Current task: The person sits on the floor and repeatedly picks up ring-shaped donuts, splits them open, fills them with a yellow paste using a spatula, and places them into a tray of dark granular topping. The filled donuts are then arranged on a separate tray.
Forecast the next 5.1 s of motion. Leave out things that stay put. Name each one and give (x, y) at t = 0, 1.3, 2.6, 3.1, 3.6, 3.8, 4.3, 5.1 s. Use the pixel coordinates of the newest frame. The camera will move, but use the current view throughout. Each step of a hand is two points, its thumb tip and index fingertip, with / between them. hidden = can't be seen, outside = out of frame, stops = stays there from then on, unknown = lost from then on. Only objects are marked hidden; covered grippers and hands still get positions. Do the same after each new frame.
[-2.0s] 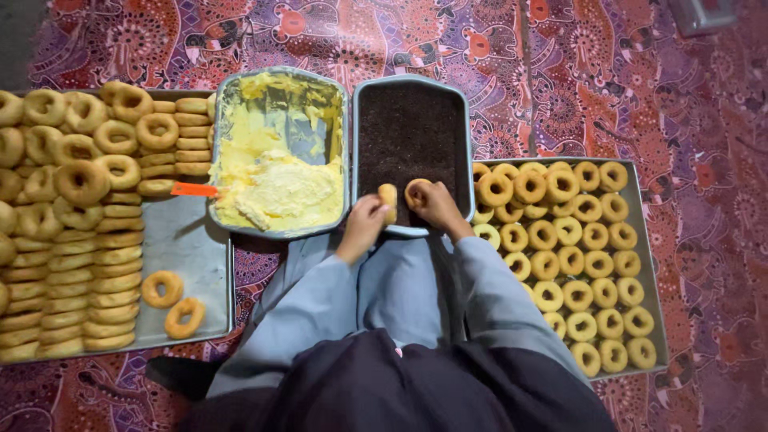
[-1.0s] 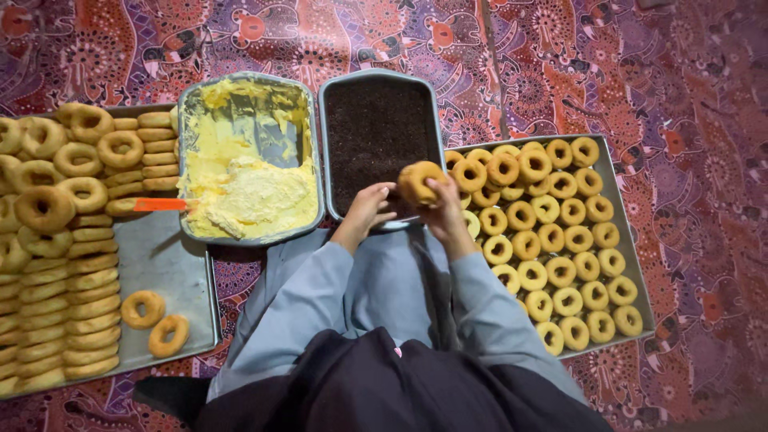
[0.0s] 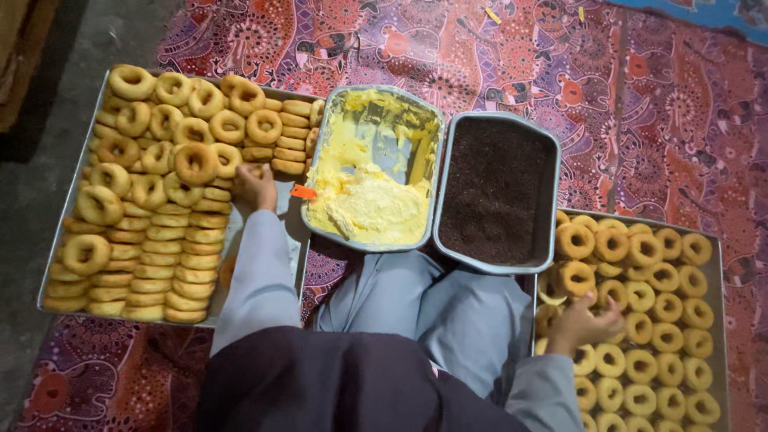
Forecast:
pale golden ring donut: (223, 160) (314, 293) (332, 261) (336, 264) (358, 269) (405, 258) (482, 222) (562, 249)
browned ring donut: (196, 162) (354, 262) (388, 206) (382, 208) (374, 246) (459, 220) (516, 230) (560, 245)
yellow ring donut: (251, 173) (228, 180) stops
left hand: (266, 166)/(248, 166) (291, 280)/(311, 268) (313, 255)/(329, 240) (314, 257)/(331, 243) (337, 248)/(356, 238) (381, 241)/(396, 235) (469, 227)/(465, 219) (485, 224)/(491, 224)
right hand: (590, 291)/(610, 293) (355, 287)/(350, 273) (373, 224)/(372, 210) (371, 230)/(369, 218) (383, 272)/(381, 255) (451, 234)/(456, 223) (535, 237)/(527, 223) (572, 254)/(560, 246)

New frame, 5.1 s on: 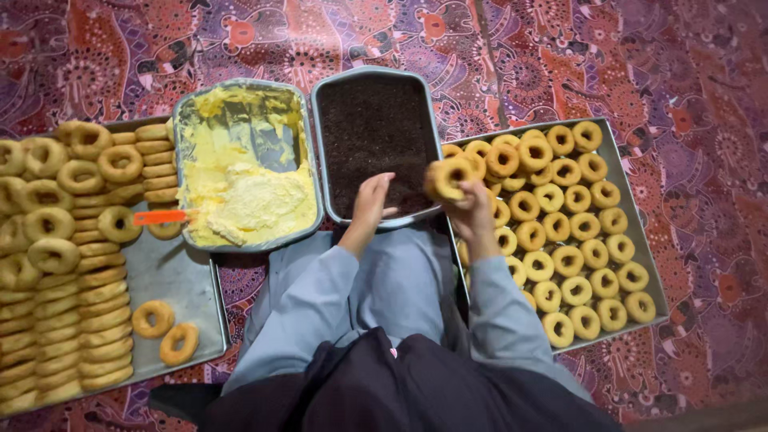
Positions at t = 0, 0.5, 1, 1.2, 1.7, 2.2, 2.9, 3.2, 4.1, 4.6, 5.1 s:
browned ring donut: (454, 178) (511, 194) stops
orange-gold ring donut: (152, 319) (152, 319) (156, 322) (179, 310) (317, 320) (240, 305) (225, 233) (237, 218) (215, 260) (252, 211) (383, 193)
orange-gold ring donut: (179, 344) (175, 342) (189, 338) (213, 307) (279, 309) (259, 298) (234, 266) (238, 269) (232, 266) (241, 260) (348, 208)
left hand: (379, 182)/(389, 180) (173, 340)/(178, 336) (188, 327)/(153, 317) (213, 310)/(186, 312) (245, 304)/(274, 313) (228, 297)/(254, 277) (213, 279)/(226, 260) (213, 278)/(227, 254) (205, 275)/(227, 251) (213, 272)/(234, 249) (342, 209)/(345, 205)
right hand: (468, 182)/(457, 178) (521, 186)/(514, 187) (506, 217)/(519, 214) (389, 255)/(391, 245) (314, 321)/(309, 314) (268, 319)/(256, 297) (238, 244)/(228, 228) (248, 237)/(238, 222) (249, 272)/(231, 260) (265, 226)/(251, 216) (382, 199)/(383, 187)

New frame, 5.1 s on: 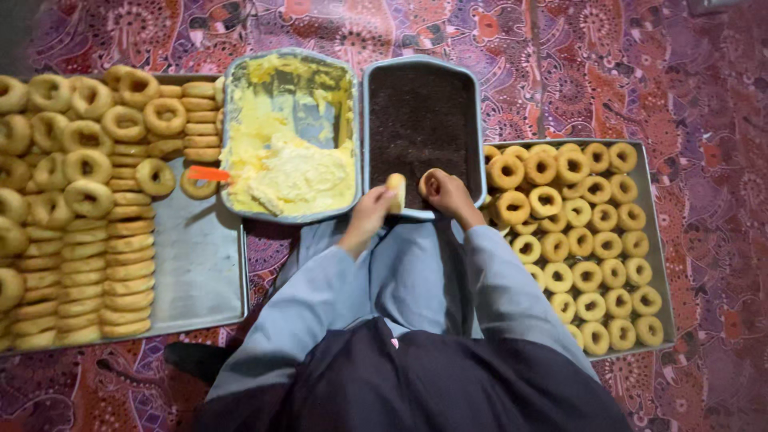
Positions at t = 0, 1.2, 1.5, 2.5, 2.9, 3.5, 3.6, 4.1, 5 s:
orange-gold ring donut: (432, 184) (512, 172) (599, 193) (573, 205) stops
orange-gold ring donut: (395, 193) (502, 178) (586, 201) hidden hidden hidden hidden hidden hidden
golden ring donut: hidden hidden hidden (128, 309) (283, 285) (254, 263) (254, 255) (265, 244) (269, 245)
golden ring donut: hidden hidden hidden hidden (293, 273) (280, 190) (281, 191) (294, 191) (282, 224)
left hand: (389, 193)/(391, 190) (454, 176)/(448, 163) (384, 210)/(383, 196) (155, 304)/(130, 311) (281, 272)/(266, 265) (223, 260)/(251, 257) (222, 254)/(247, 254) (235, 244)/(255, 225) (242, 245)/(263, 223)
right hand: (427, 190)/(429, 178) (530, 184)/(525, 181) (605, 199)/(600, 200) (461, 229)/(470, 219) (309, 296)/(299, 277) (283, 206)/(275, 195) (279, 205)/(271, 194) (290, 210)/(281, 195) (299, 238)/(291, 221)

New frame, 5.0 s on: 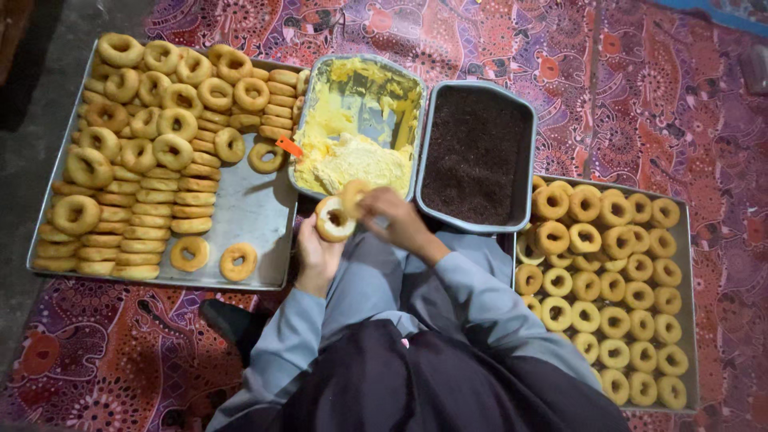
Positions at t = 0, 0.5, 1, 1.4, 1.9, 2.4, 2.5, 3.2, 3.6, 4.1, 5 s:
golden ring donut: (335, 218) (349, 253) (355, 237) (363, 224) (402, 228) (462, 197) (458, 191) (486, 194) (534, 276) hidden hidden
golden ring donut: (356, 198) (400, 205) (411, 215) (391, 207) (417, 206) (499, 196) (501, 198) (500, 194) (546, 271) stops
orange-gold ring donut: (238, 262) (238, 262) (238, 262) (238, 262) (238, 262) (238, 262) (238, 262) (238, 262) (238, 262) (240, 255) (324, 259)
orange-gold ring donut: (190, 253) (190, 253) (190, 253) (190, 253) (190, 253) (190, 253) (190, 253) (190, 253) (190, 253) (191, 248) (330, 247)
left hand: (313, 213)/(334, 198) (323, 231)/(373, 216) (339, 218)/(361, 211) (343, 214)/(366, 201) (386, 220)/(399, 214) (461, 202)/(459, 195) (461, 196)/(455, 190) (469, 190)/(481, 191) (361, 226)/(374, 229) (237, 255)/(219, 244) (322, 249)/(315, 238)
right hand: (368, 214)/(365, 197) (426, 200)/(404, 184) (433, 215)/(416, 197) (393, 238)/(386, 215) (430, 220)/(432, 204) (517, 196)/(510, 191) (522, 199)/(515, 193) (511, 196)/(518, 187) (547, 270)/(556, 269) (563, 272)/(585, 280) (342, 280)/(329, 261)

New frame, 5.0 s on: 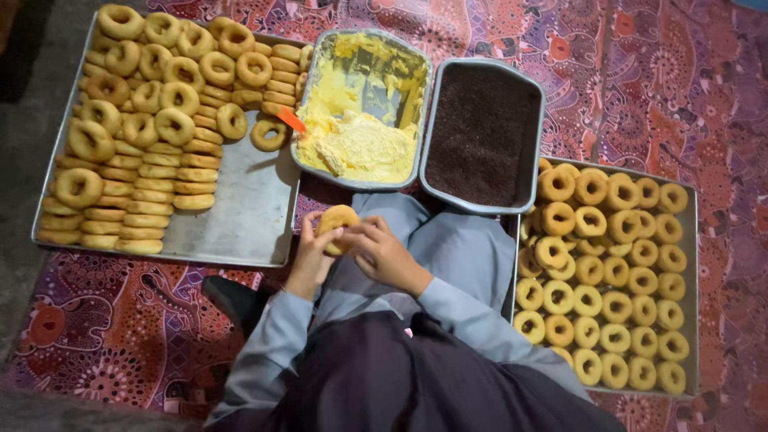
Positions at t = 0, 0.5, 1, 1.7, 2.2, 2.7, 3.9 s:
orange-gold ring donut: (334, 235) (326, 202) (331, 190) (337, 190) (337, 191) (428, 173) (526, 180)
orange-gold ring donut: (341, 222) (369, 143) (382, 148) (354, 184) (386, 153) (487, 182) (543, 184)
left hand: (332, 225)/(325, 214) (299, 196)/(325, 192) (310, 192)/(326, 182) (320, 193)/(338, 181) (317, 196)/(334, 184) (421, 175)/(423, 172) (477, 170)/(475, 164)
right hand: (353, 255)/(340, 235) (368, 162)/(363, 146) (373, 166)/(371, 151) (362, 203)/(357, 184) (378, 172)/(376, 153) (475, 182)/(484, 177) (546, 189)/(546, 185)

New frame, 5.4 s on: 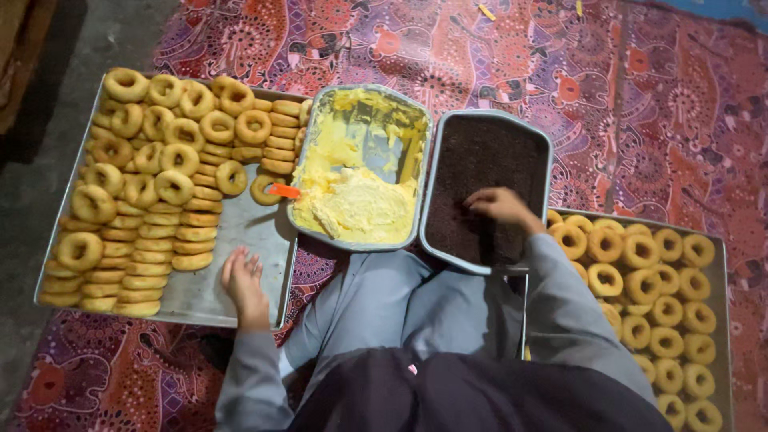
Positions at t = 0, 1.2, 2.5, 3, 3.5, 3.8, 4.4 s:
yellow ring donut: (230, 178) (240, 245) (377, 304) (333, 301) (306, 258) (317, 254) (311, 253)
yellow ring donut: (268, 188) (263, 241) (429, 294) (346, 291) (303, 264) (361, 217) (328, 234)
left hand: (239, 255)/(239, 246) (273, 244)/(258, 239) (345, 279)/(378, 283) (311, 286)/(331, 274) (292, 252)/(311, 237) (295, 254)/(314, 237) (289, 249)/(310, 233)
right hand: (476, 205)/(471, 200) (491, 245)/(496, 237) (438, 299)/(442, 273) (353, 299)/(350, 283) (321, 272)/(313, 258) (354, 227)/(350, 213) (344, 250)/(335, 233)

